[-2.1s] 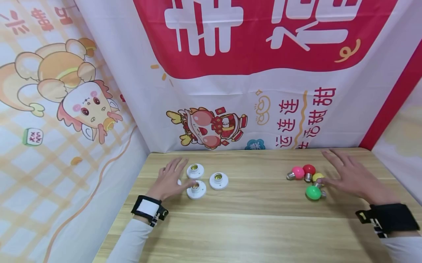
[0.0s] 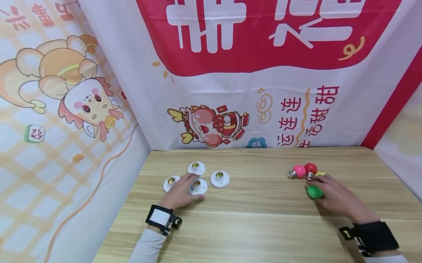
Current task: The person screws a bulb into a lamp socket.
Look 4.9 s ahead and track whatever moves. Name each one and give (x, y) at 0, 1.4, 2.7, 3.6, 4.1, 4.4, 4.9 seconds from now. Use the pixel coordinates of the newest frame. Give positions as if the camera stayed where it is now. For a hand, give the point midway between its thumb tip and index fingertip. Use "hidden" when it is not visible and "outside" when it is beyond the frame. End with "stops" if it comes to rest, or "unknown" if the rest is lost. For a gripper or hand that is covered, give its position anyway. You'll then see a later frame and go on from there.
green light bulb: (315, 192) (315, 193) (313, 187) (313, 185) (312, 181) (311, 180) (307, 178)
white lamp socket: (198, 187) (198, 189) (200, 188) (201, 187) (203, 186) (204, 186) (208, 188)
left hand: (199, 186) (199, 188) (200, 187) (202, 186) (204, 184) (205, 185) (209, 186)
right hand: (306, 192) (306, 193) (305, 187) (303, 185) (301, 181) (301, 180) (297, 178)

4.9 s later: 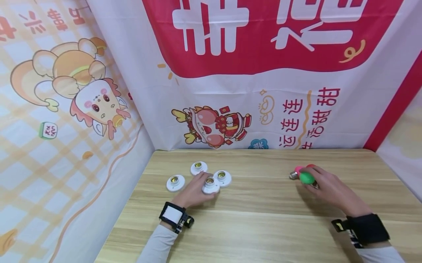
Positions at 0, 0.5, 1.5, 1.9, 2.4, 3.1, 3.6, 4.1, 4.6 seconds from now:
green light bulb: (307, 178) (304, 177) (299, 176) (297, 176) (291, 175) (286, 175) (281, 175) (276, 174) (267, 173)
white lamp socket: (210, 186) (216, 186) (223, 187) (227, 187) (230, 187) (237, 189) (243, 190) (247, 190) (251, 190)
left hand: (212, 185) (216, 185) (224, 186) (227, 186) (230, 187) (237, 189) (243, 190) (246, 191) (251, 190)
right hand: (297, 178) (294, 177) (289, 176) (288, 176) (281, 176) (276, 177) (272, 176) (266, 176) (258, 175)

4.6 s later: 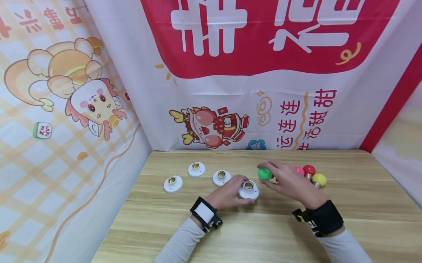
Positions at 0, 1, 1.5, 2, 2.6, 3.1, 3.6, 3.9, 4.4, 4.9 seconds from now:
green light bulb: (265, 174) (255, 179) stops
right hand: (256, 175) (247, 181) stops

